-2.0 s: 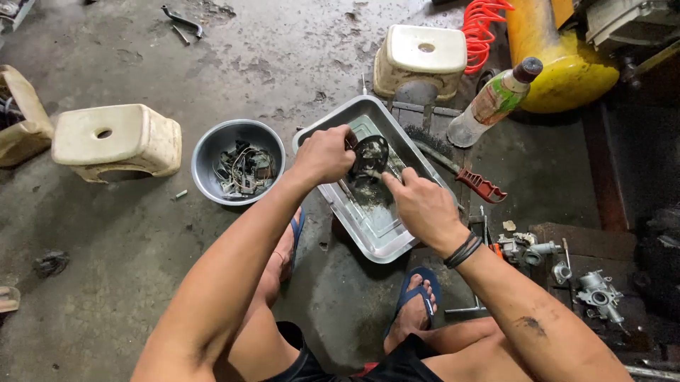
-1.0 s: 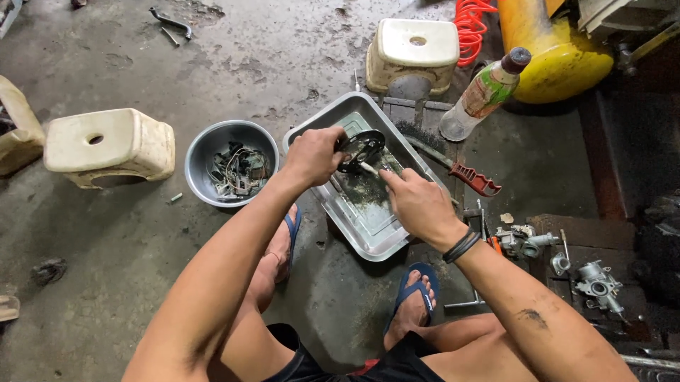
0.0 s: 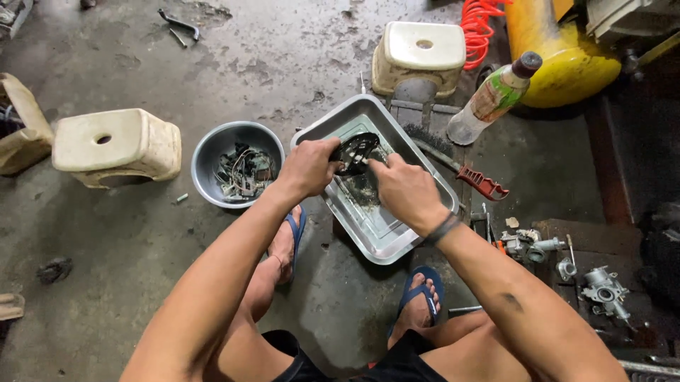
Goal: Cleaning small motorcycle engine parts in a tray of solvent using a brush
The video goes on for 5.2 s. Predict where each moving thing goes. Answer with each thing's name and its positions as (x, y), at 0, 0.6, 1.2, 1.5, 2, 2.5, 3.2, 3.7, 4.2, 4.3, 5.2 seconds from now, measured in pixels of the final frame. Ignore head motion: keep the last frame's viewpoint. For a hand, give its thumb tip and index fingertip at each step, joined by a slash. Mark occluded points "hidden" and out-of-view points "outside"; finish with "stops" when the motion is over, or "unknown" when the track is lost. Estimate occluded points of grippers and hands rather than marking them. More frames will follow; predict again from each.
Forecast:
round black metal engine plate: (356, 153) (353, 153) (353, 152) (355, 153) (356, 154) (356, 154) (354, 157) (351, 159) (341, 153) (340, 152) (336, 150)
small white cleaning brush: (365, 161) (362, 163) (368, 165) (370, 163) (366, 163) (370, 163) (374, 166) (388, 170) (368, 151) (364, 153) (359, 166)
left hand: (338, 165)/(335, 155) (337, 166)/(333, 157) (338, 166)/(332, 156) (339, 168)/(334, 158) (338, 169)/(334, 159) (338, 167)/(335, 159) (334, 161)/(334, 156) (333, 164)/(333, 159) (331, 157)/(321, 163) (330, 155)/(319, 164) (327, 153)/(319, 163)
right hand: (384, 176)/(371, 168) (381, 176)/(370, 167) (389, 181)/(382, 173) (391, 175)/(385, 173) (382, 175)/(372, 166) (397, 177)/(381, 169) (401, 183)/(388, 171) (412, 184)/(403, 174) (387, 171)/(382, 157) (385, 177)/(378, 161) (383, 188)/(375, 177)

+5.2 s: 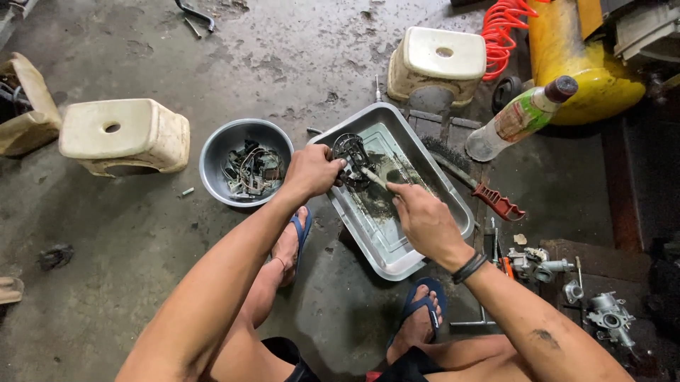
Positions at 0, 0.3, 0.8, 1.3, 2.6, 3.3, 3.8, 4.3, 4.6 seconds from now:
round black metal engine plate: (352, 160) (354, 157) (358, 163) (363, 163) (369, 161) (380, 175) (379, 175) (379, 174) (373, 175)
small white cleaning brush: (374, 177) (374, 174) (393, 171) (371, 183) (371, 190) (419, 187) (422, 196) (421, 196) (410, 177)
left hand: (342, 162)/(333, 172) (343, 163)/(338, 166) (343, 164)/(339, 166) (348, 165)/(342, 171) (351, 170)/(349, 179) (356, 172)/(362, 178) (358, 175)/(357, 178) (370, 189)/(365, 179) (373, 198)/(364, 183)
right hand: (398, 201)/(390, 189) (394, 198)/(387, 184) (414, 195)/(407, 181) (396, 208)/(386, 197) (394, 211)/(385, 199) (441, 206)/(442, 200) (444, 217)/(443, 212) (442, 219)/(439, 208) (426, 199)/(422, 191)

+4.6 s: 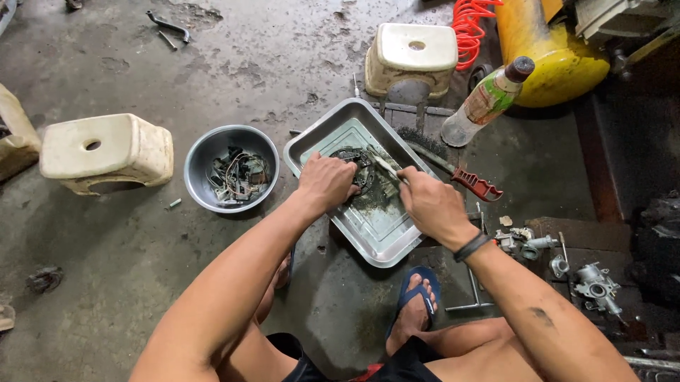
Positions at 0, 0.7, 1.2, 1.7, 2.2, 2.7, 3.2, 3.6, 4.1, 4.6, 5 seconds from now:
small white cleaning brush: (388, 168) (373, 167) (373, 175) (371, 170) (370, 177) (370, 176) (373, 175) (366, 193) (374, 174) (370, 181) (377, 189)
left hand: (355, 192)/(346, 178) (354, 189)/(345, 178) (352, 188)/(343, 178) (353, 186)/(343, 177) (352, 186)/(343, 178) (351, 186)/(342, 178) (352, 186)/(343, 179) (353, 185)/(342, 178) (343, 188)/(335, 179) (344, 185)/(327, 154) (358, 191)/(329, 148)
right hand: (405, 188)/(401, 180) (390, 189)/(386, 185) (386, 201)/(389, 195) (376, 195)/(380, 190) (375, 207)/(380, 202) (369, 207)/(375, 199) (373, 204)/(380, 197) (369, 222)/(377, 214) (387, 199)/(388, 193) (383, 207)/(388, 197) (388, 215)/(395, 206)

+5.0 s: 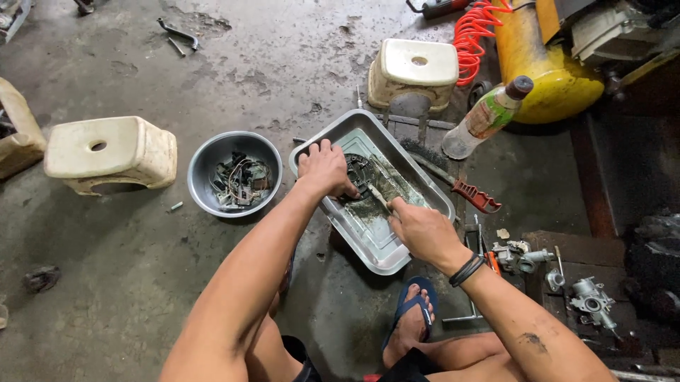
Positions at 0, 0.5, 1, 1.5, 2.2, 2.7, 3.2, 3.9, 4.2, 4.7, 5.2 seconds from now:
round black metal engine plate: (356, 175) (364, 169) (362, 169) (354, 158) (349, 155) stops
small white cleaning brush: (380, 197) (394, 195) (366, 183) (363, 177) (354, 169) stops
left hand: (362, 198)/(334, 156) (359, 173)/(362, 161) (354, 174)/(354, 167) (348, 165)/(346, 159) (345, 159)/(344, 147) (342, 158)/(341, 147) (342, 157)/(341, 143) stops
right hand: (391, 222)/(398, 214) (409, 221)/(411, 211) (371, 201)/(378, 197) (374, 193)/(378, 193) (359, 181)/(359, 177) (364, 179)/(365, 177) (362, 189)/(362, 185) (363, 182)/(360, 179) (367, 179)/(363, 177) (370, 178)/(368, 176) (364, 182)/(363, 177)

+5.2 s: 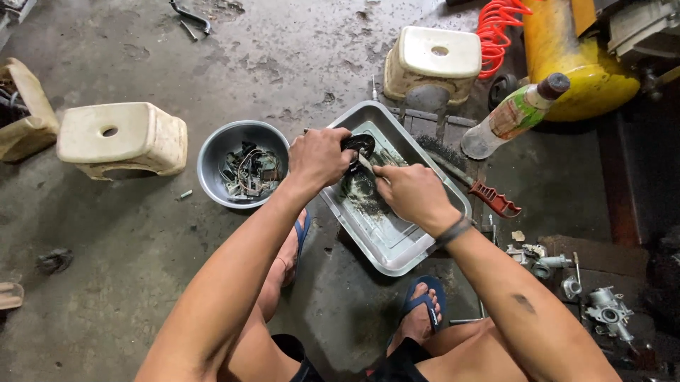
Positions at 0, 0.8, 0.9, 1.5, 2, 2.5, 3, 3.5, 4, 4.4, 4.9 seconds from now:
round black metal engine plate: (358, 147) (360, 147) (361, 148) (373, 153) (365, 180) (369, 177) (374, 174) (379, 168) (382, 161) (382, 161) (388, 160)
small white cleaning brush: (367, 164) (367, 166) (370, 170) (392, 207) (397, 195) (407, 188) (408, 198) (394, 193) (389, 188) (383, 183) (382, 182)
left hand: (353, 152)/(354, 138) (355, 153)/(356, 144) (355, 154)/(355, 142) (361, 161)/(362, 124) (379, 169)/(380, 162) (357, 179)/(379, 141) (366, 173)/(379, 147) (368, 179)/(380, 140) (376, 165)/(376, 154) (376, 164)/(376, 151) (384, 165)/(384, 149)
right hand: (376, 182)/(374, 177) (381, 185)/(375, 172) (388, 193)/(381, 181) (408, 223)/(400, 213) (418, 215)/(407, 201) (424, 211)/(414, 195) (429, 221)/(418, 204) (416, 216)/(405, 199) (409, 211)/(401, 197) (398, 202)/(396, 194) (394, 200)/(387, 190)

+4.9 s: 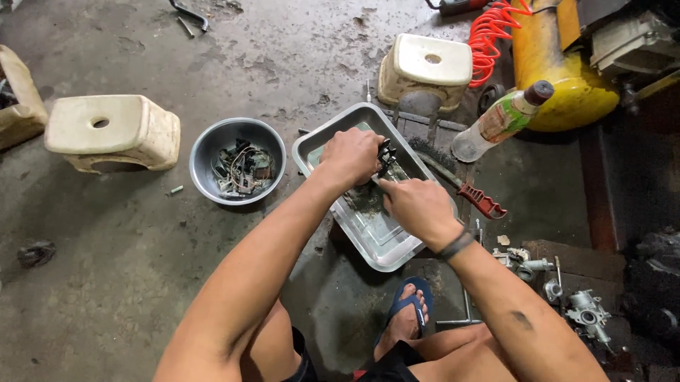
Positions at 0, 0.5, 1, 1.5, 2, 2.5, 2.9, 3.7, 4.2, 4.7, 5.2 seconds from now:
round black metal engine plate: (382, 158) (384, 156) (385, 157) (385, 158) (385, 157) (383, 152) (354, 120) (369, 171) (371, 181) stops
small white cleaning brush: (376, 179) (380, 178) (382, 180) (381, 181) (378, 180) (377, 172) (362, 167) (421, 200) (402, 189) (394, 191) (399, 190)
left hand: (378, 162)/(379, 147) (380, 162)/(378, 149) (381, 159)/(377, 146) (382, 164)/(378, 148) (379, 164)/(379, 147) (371, 158)/(381, 135) (349, 137)/(355, 116) (367, 186)/(369, 186) (366, 206)/(370, 156) (354, 211)/(376, 167) (356, 204)/(361, 166)
right hand: (388, 196)/(381, 187) (391, 196)/(387, 188) (396, 199)/(392, 191) (393, 197)/(396, 195) (389, 195)/(386, 190) (391, 190)/(391, 184) (375, 186)/(375, 173) (439, 218)/(435, 206) (416, 218)/(408, 195) (421, 212)/(407, 193) (422, 188)/(420, 183)

